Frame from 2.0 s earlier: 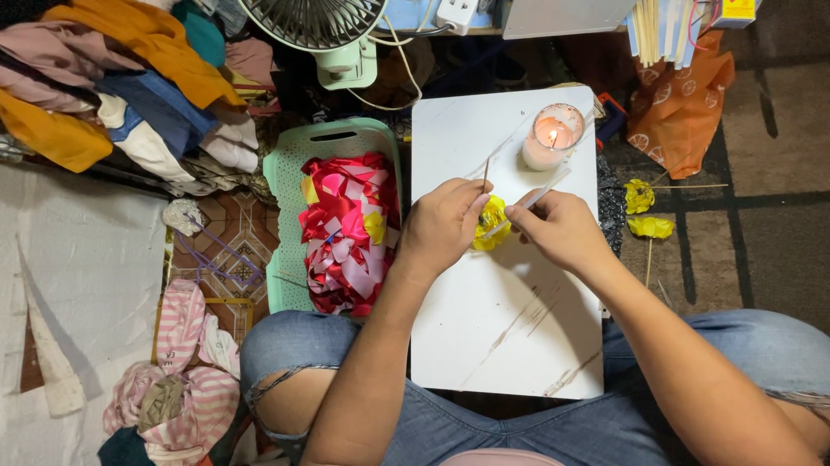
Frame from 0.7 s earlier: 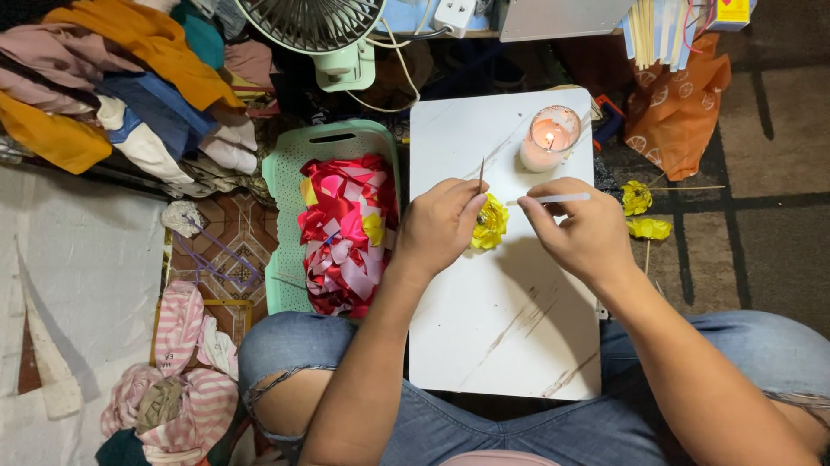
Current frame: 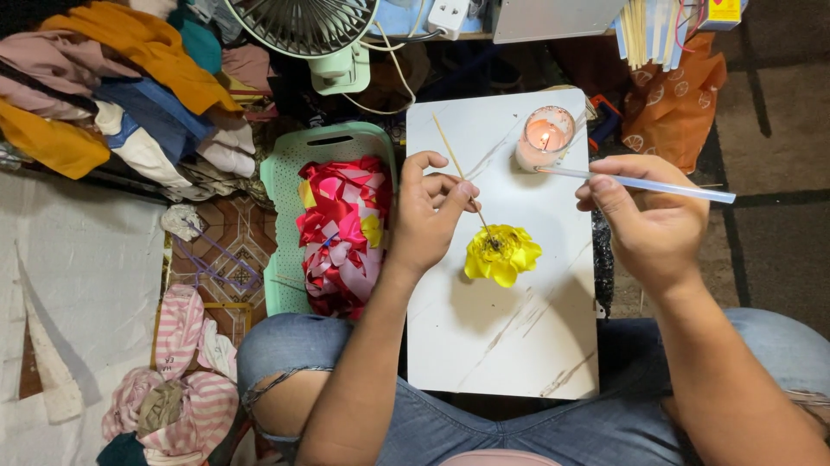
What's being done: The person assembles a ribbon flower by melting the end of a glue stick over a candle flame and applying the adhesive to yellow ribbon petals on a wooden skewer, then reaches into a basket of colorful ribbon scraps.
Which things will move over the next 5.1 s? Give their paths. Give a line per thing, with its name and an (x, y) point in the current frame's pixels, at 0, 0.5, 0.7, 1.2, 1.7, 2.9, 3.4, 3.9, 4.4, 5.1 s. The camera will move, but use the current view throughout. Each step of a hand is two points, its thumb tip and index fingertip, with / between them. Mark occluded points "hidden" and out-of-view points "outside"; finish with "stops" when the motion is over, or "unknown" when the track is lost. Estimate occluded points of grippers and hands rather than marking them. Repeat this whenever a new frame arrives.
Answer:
yellow ribbon flower on a wooden skewer: (501, 254) (511, 232) (502, 195) (482, 93) (456, 169) (522, 232) (518, 235) (525, 235) (524, 234) (518, 230)
translucent glue stick: (635, 184) (712, 154) (742, 140) (763, 134) (616, 252) (591, 210) (580, 218) (588, 209) (591, 207) (572, 219)
left hand: (465, 186)/(444, 170) (460, 192)/(461, 168) (469, 193)/(460, 170) (488, 195)/(494, 192) (489, 196)/(498, 217) (544, 256)/(517, 207) (536, 255)/(521, 213) (548, 264)/(523, 205) (552, 263)/(513, 203) (541, 247)/(518, 211)
right hand: (598, 176)/(596, 171) (680, 140)/(676, 136) (722, 127)/(717, 121) (761, 123)/(753, 112) (546, 243)/(578, 218) (543, 205)/(563, 201) (532, 219)/(549, 212) (542, 208)/(556, 202) (547, 206)/(561, 200) (529, 225)/(544, 216)

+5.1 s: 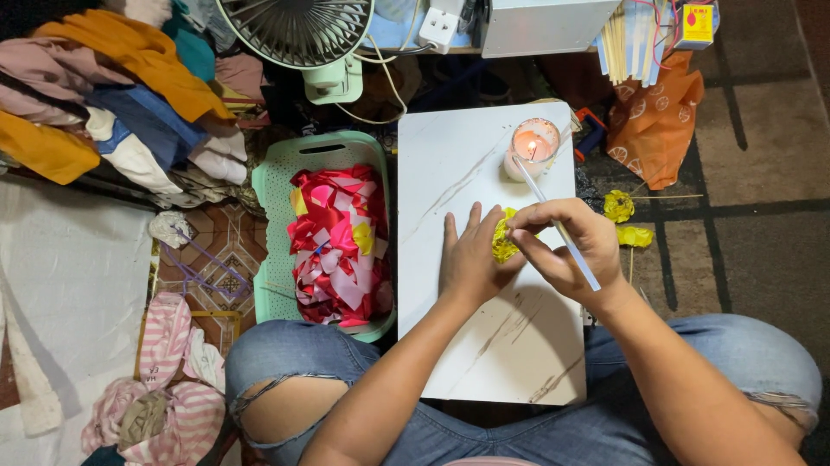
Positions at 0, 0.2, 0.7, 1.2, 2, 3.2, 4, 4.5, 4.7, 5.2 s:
yellow ribbon flower on a wooden skewer: (506, 236) (505, 232) (511, 235) (554, 227) (594, 256) (594, 256) (594, 256) (594, 256) hidden hidden
translucent glue stick: (556, 223) (557, 225) (567, 218) (729, 199) (695, 246) (771, 202) (406, 237) (451, 254) (447, 260) (457, 262)
folded yellow ribbon petal: (362, 237) (362, 237) (362, 237) (362, 237) (362, 237) (362, 237) (362, 237) (362, 237) (362, 237) (338, 264)
left hand: (528, 252)/(505, 217) (523, 249)/(500, 213) (543, 265)/(501, 200) (441, 189)/(450, 182) (491, 224)/(486, 211) (235, 165)/(265, 177) (100, 198)/(129, 199) (322, 267)/(317, 239) (345, 256)/(333, 224) (328, 271)/(316, 244)
right hand: (515, 229)/(529, 220) (513, 232)/(527, 221) (524, 224)/(536, 214) (647, 200)/(694, 188) (671, 252)/(685, 240) (803, 245)/(767, 244) (409, 311)/(399, 229) (460, 278)/(445, 271) (457, 287)/(441, 282) (460, 291)/(450, 287)

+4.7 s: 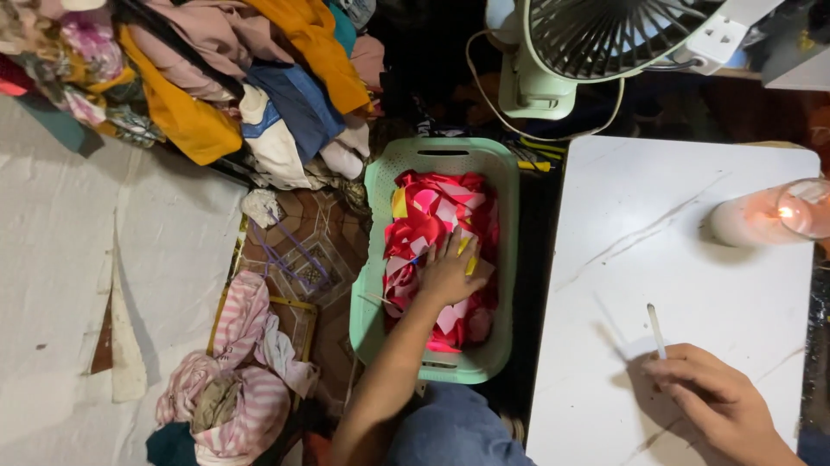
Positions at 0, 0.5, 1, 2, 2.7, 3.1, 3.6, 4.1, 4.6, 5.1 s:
translucent glue stick: (660, 344) (687, 359) (687, 359) (766, 366) (756, 357) (753, 357) (749, 357) (757, 366) stops
folded yellow ribbon petal: (467, 255) (449, 269) (447, 267) (706, 299) (724, 308) stops
folded yellow ribbon petal: hidden hidden hidden (707, 331) (751, 344) stops
white ribbon spool: hidden hidden hidden hidden (464, 215) (464, 215) (458, 218) (447, 217) (489, 214) (487, 228)
left hand: (485, 280)/(475, 237) (458, 289)/(447, 254) (447, 266)/(452, 255) (700, 278)/(704, 209) (467, 255)/(462, 232) (464, 315)/(457, 314) (465, 236)/(438, 209) (442, 226)/(445, 218) (445, 237)/(447, 228) (487, 244)/(490, 213)
right hand: (671, 386)/(647, 371) (687, 400)/(670, 388) (689, 398)/(672, 384) (734, 389)/(725, 374) (713, 390)/(720, 357) (708, 384)/(715, 356) (704, 383)/(710, 354) (718, 400)/(723, 361) stops

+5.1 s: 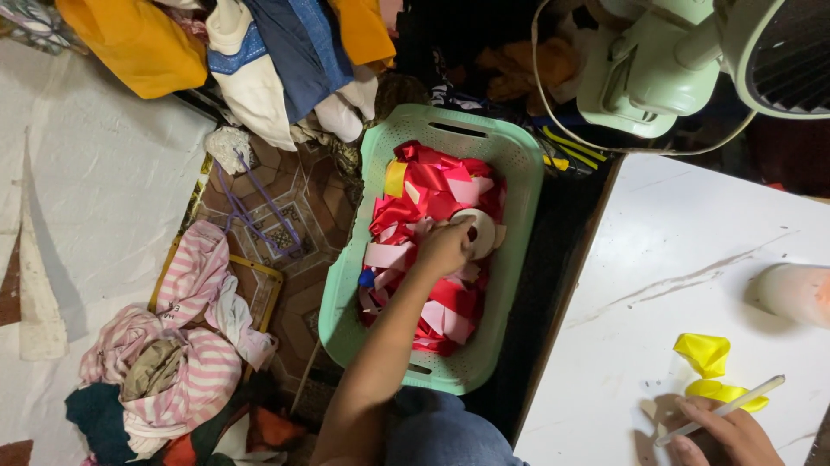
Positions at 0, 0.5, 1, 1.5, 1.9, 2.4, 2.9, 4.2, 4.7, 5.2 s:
white ribbon spool: (472, 233) (483, 233) (445, 257) (397, 256) (423, 283) (487, 336) (448, 295) hidden (281, 309) (300, 314)
left hand: (469, 250)/(476, 216) (473, 257)/(477, 199) (455, 272)/(426, 229) (405, 297)/(364, 226) (405, 278)/(420, 246) (483, 318)/(459, 281) (427, 321)/(424, 272) unknown

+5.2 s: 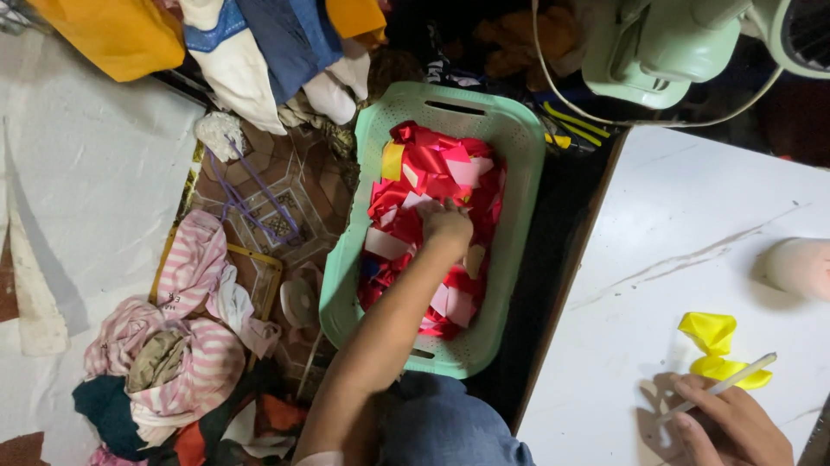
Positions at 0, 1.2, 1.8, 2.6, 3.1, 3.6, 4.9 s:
left hand: (472, 254)/(466, 225) (471, 239)/(475, 230) (439, 297)/(412, 287) (448, 259)/(463, 233) (452, 248)/(446, 213) (441, 235)/(437, 220) (464, 255)/(469, 252)
right hand: (679, 411)/(680, 379) (679, 421)/(674, 384) (678, 428)/(673, 389) (676, 425)/(669, 393) (680, 423)/(676, 386) (674, 425)/(670, 396) (676, 422)/(672, 388)

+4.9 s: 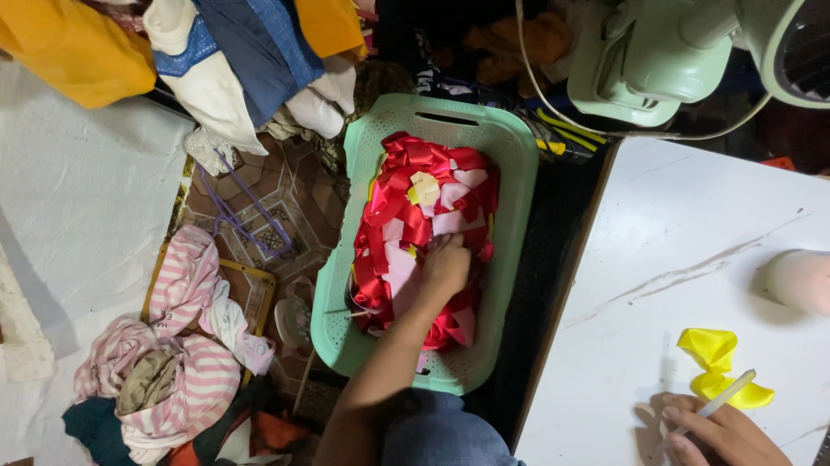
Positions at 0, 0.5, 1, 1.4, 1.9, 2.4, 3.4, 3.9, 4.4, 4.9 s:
folded yellow ribbon petal: hidden (438, 230) hidden hidden hidden hidden (557, 220) (698, 305) stops
left hand: (456, 265)/(462, 261) (429, 230)/(427, 226) (469, 215)/(470, 221) (421, 269)/(425, 248) (472, 217)/(474, 219) (451, 263)/(455, 265) (550, 240)/(575, 229) (571, 230)/(592, 235) (451, 259)/(460, 224) (408, 301)/(426, 290)
right hand: (675, 438)/(670, 403) (673, 439)/(667, 405) (676, 438)/(667, 409) (675, 423)/(662, 417) (675, 412)/(668, 425) (669, 410)/(658, 420) (681, 435)/(677, 415) (683, 446)/(677, 423) (672, 440)/(666, 410) (670, 439)/(663, 408)

